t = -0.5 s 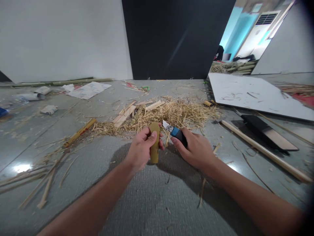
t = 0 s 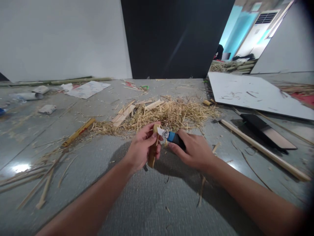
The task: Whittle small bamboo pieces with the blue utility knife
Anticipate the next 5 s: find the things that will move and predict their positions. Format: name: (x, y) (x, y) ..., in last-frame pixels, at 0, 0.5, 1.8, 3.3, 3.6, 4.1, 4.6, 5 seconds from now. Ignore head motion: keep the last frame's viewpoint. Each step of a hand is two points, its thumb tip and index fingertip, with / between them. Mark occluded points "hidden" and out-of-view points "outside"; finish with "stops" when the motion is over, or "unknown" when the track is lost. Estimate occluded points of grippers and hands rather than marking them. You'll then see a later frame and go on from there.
short flat bamboo piece: (154, 146) (156, 138) (152, 135) (156, 137) (154, 136) (150, 134) (147, 132) (155, 135)
blue and black utility knife: (173, 138) (172, 145) (172, 140) (171, 145) (172, 142) (171, 139) (177, 130) (170, 144)
left hand: (161, 135)/(160, 124) (172, 151)/(166, 134) (167, 144)/(157, 135) (169, 149)/(162, 137) (168, 146)/(160, 136) (167, 140)/(153, 135) (164, 135)/(151, 135) (172, 148)/(159, 138)
right hand: (170, 144)/(177, 142) (170, 153)/(177, 147) (171, 146)/(179, 140) (169, 152)/(176, 146) (170, 149)/(179, 141) (170, 145)/(179, 141) (173, 135)/(182, 137) (167, 152)/(175, 147)

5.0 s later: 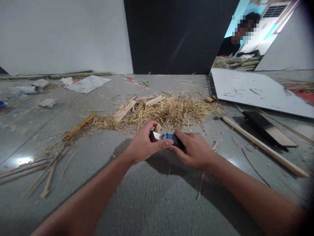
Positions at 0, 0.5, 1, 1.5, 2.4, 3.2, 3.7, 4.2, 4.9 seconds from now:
short flat bamboo piece: (156, 130) (158, 133) (154, 130) (154, 126) (157, 75) (178, 74) (166, 95) (142, 134) (156, 132)
blue and black utility knife: (171, 139) (172, 141) (173, 135) (173, 129) (184, 91) (197, 82) (182, 94) (156, 117) (186, 96)
left hand: (173, 142)/(161, 133) (172, 145)/(160, 138) (168, 138)/(157, 133) (170, 131)/(156, 130) (177, 77)/(165, 80) (193, 64)/(193, 59) (173, 80)/(173, 90) (148, 113)/(147, 127) (158, 122)/(153, 132)
right hand: (169, 147)/(176, 143) (170, 148)/(177, 143) (172, 141)/(180, 135) (173, 135)/(181, 130) (181, 93)/(186, 89) (191, 86)/(192, 83) (177, 97)/(179, 97) (156, 118)/(159, 120) (184, 107)/(189, 103)

